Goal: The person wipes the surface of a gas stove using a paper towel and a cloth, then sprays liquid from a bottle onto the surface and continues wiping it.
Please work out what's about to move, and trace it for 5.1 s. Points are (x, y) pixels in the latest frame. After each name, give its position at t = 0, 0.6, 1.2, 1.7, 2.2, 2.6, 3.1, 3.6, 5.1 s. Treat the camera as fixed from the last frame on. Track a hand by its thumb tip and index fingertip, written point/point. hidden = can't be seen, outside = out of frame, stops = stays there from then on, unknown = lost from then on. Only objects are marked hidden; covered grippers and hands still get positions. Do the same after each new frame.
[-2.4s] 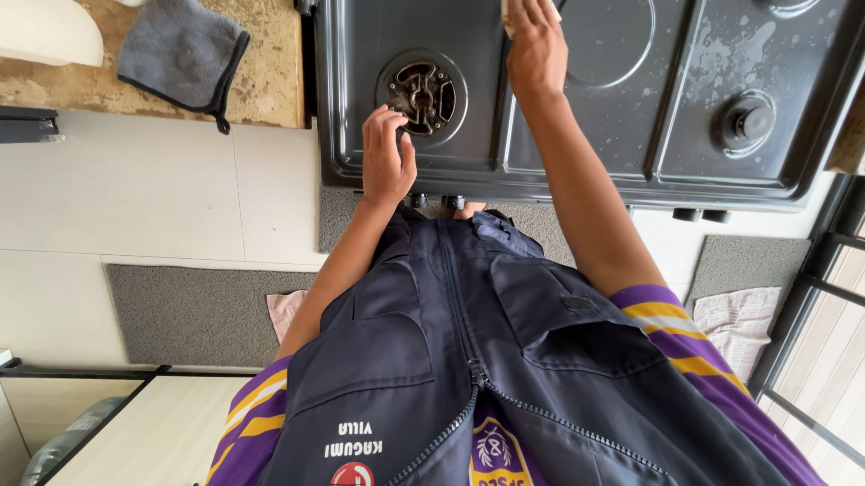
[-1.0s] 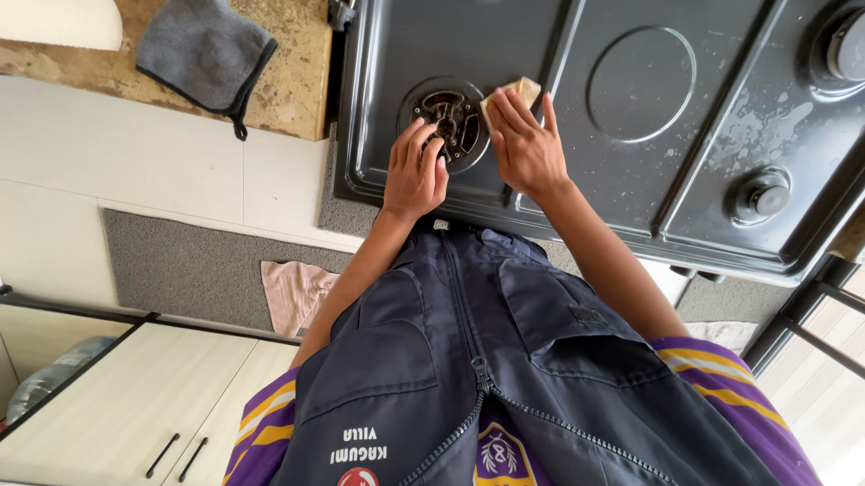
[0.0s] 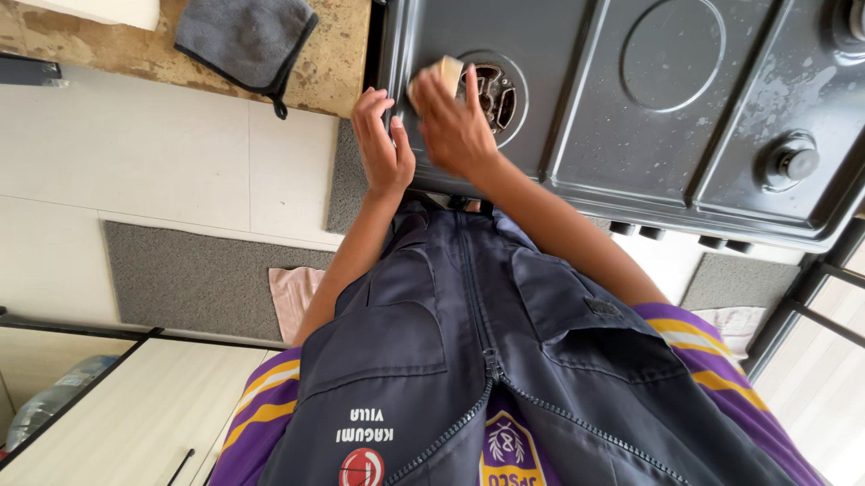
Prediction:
stained paper towel: (441, 76) (434, 81) (430, 99) (543, 165) (457, 118) (489, 143) (453, 70) (513, 52) (532, 74)
left hand: (397, 117)/(391, 99) (378, 125)/(380, 96) (372, 138)/(378, 121) (391, 144)/(392, 130) (422, 135)/(425, 128) (425, 129)/(423, 120) (427, 136)/(422, 122) (431, 137)/(422, 124) (434, 140)/(428, 128)
right hand: (424, 124)/(417, 82) (413, 131)/(414, 83) (398, 148)/(411, 95) (520, 199)/(523, 162) (434, 161)/(440, 116) (464, 185)/(472, 138) (420, 113)/(435, 64) (484, 70)/(504, 38) (535, 86)/(535, 67)

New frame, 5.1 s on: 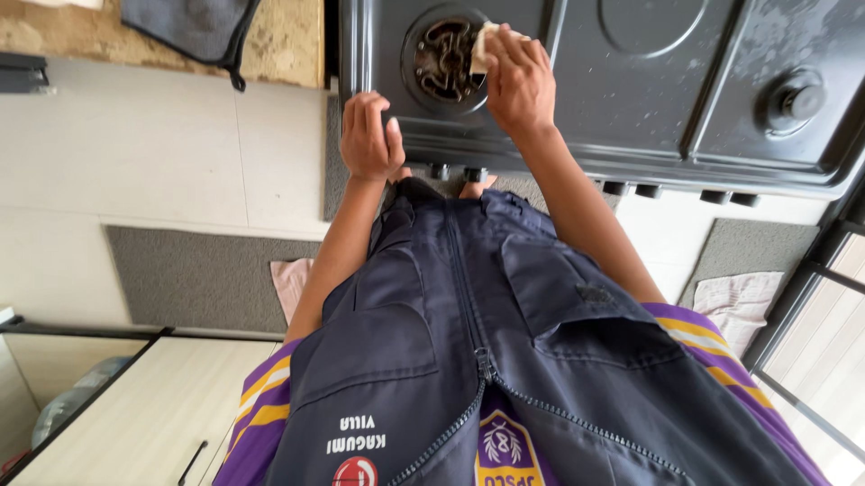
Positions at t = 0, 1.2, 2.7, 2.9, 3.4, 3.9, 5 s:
stained paper towel: (489, 46) (455, 98) (461, 102) (456, 103) (485, 114) (486, 120) (443, 136)
left hand: (392, 119)/(387, 108) (393, 116)/(385, 105) (396, 116)/(389, 108) (396, 115)/(389, 107) (393, 113)/(386, 105) (474, 129)/(466, 121) (435, 130)/(430, 123)
right hand: (493, 58)/(492, 39) (458, 99)/(456, 86) (471, 101)/(470, 88) (468, 95)/(466, 85) (495, 111)/(484, 91) (498, 113)/(497, 98) (436, 150)/(444, 126)

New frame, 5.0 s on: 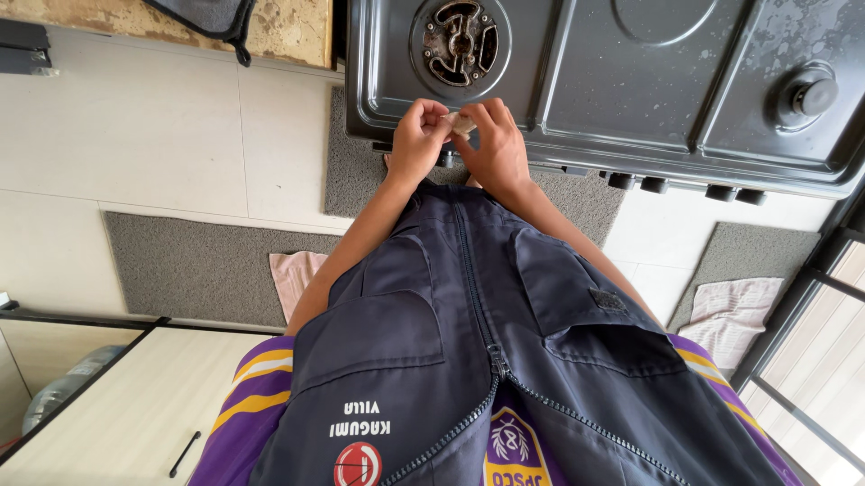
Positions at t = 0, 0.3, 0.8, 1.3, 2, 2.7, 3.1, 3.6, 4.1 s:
stained paper towel: (461, 123) (443, 99) (479, 100) (461, 89) (451, 88) (456, 87) (510, 79) (498, 77) (482, 56)
left hand: (452, 117)/(447, 111) (430, 105)/(426, 99) (416, 98)/(415, 93) (437, 104)/(442, 91) (447, 107)/(451, 92) (444, 103)/(463, 91) (473, 80)/(480, 63) (495, 88)/(494, 63) (456, 78)/(446, 49)
right hand: (454, 137)/(463, 112) (454, 108)/(453, 95) (488, 107)/(490, 105) (467, 104)/(468, 99) (467, 105)/(466, 92) (466, 92)/(469, 91) (516, 84)/(511, 83) (512, 73)/(501, 65) (491, 56)/(493, 43)

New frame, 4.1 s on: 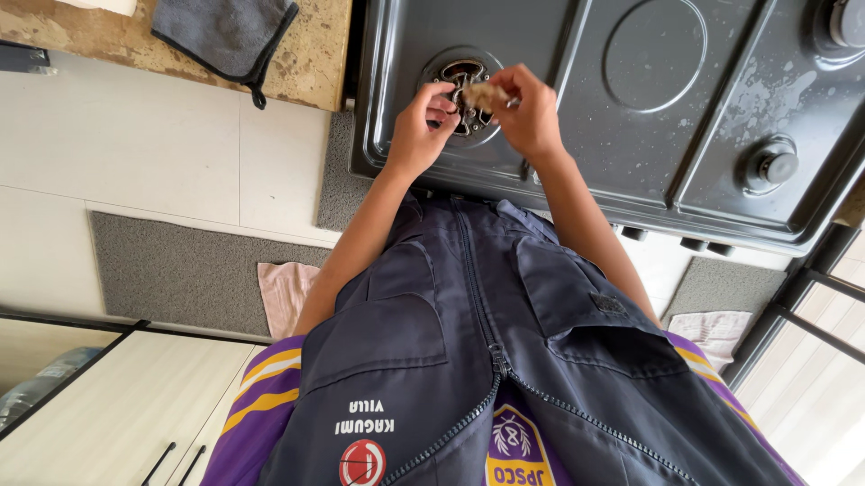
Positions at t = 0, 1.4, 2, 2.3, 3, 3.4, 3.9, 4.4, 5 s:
stained paper towel: (484, 96) hidden hidden hidden (506, 88) (534, 114) (512, 106) (480, 91) (484, 92)
left hand: (458, 114)/(450, 88) (428, 89)/(427, 75) (431, 93)/(432, 77) (422, 96)/(422, 82) (429, 101)/(430, 89) (456, 111)/(461, 98) (415, 126)/(419, 117) (402, 122)/(403, 114) (404, 125)/(403, 117)
right hand: (493, 97)/(495, 85) (458, 81)/(451, 65) (458, 82)/(458, 77) (467, 86)/(467, 84) (516, 96)/(515, 76) (538, 130)/(535, 92) (512, 115)/(518, 97) (492, 103)/(488, 95) (488, 100)/(486, 98)

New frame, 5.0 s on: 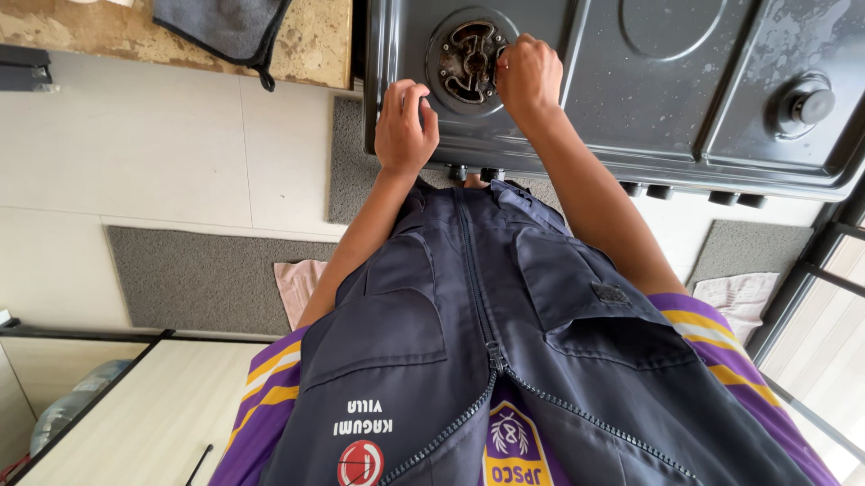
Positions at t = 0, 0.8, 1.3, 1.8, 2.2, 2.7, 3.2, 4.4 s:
stained paper towel: (501, 62) (500, 70) (578, 82) (540, 96) (449, 96) outside outside outside
left hand: (423, 104)/(422, 94) (416, 101)/(414, 90) (423, 99)/(422, 93) (436, 127)/(434, 120) (358, 140)/(352, 127) (227, 77)/(222, 65) (192, 21)/(189, 5) outside
right hand: (506, 71)/(503, 69) (509, 80)/(506, 80) (588, 87)/(583, 91) (545, 106)/(532, 96) (465, 107)/(465, 107) (327, 15)/(332, 22) outside (357, 43)/(357, 35)

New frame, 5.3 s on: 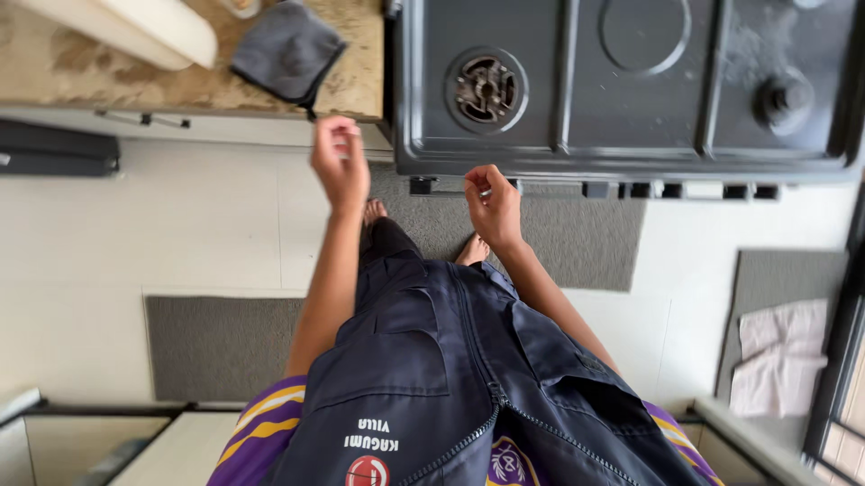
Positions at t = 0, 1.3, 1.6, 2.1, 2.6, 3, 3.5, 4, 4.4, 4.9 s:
gray cloth with black trim: (288, 53) (345, 119) (396, 68) (557, 177) (544, 184) (548, 163) (553, 150) (549, 147) (547, 140) (553, 138)
small clear spray bottle: (241, 5) (347, 40) (532, 157) (602, 236) (596, 226) (587, 220) (616, 192) (596, 139) (584, 121) (635, 146)
left hand: (352, 121)/(354, 121) (346, 111)/(324, 98) (394, 90)/(379, 84) (510, 162)/(523, 145) (499, 176)/(507, 157) (501, 160)/(509, 141) (507, 152)/(510, 133) (507, 154)/(507, 137) (507, 150)/(507, 133) (512, 146)/(513, 130)
right hand: (467, 182)/(470, 178) (342, 61)/(398, 4) (534, 146)/(580, 117) (599, 215)/(611, 192) (590, 206)/(598, 195) (575, 198)/(583, 194) (601, 166)/(612, 159) (579, 116)/(589, 109) (569, 103)/(572, 84) (624, 123)/(628, 113)

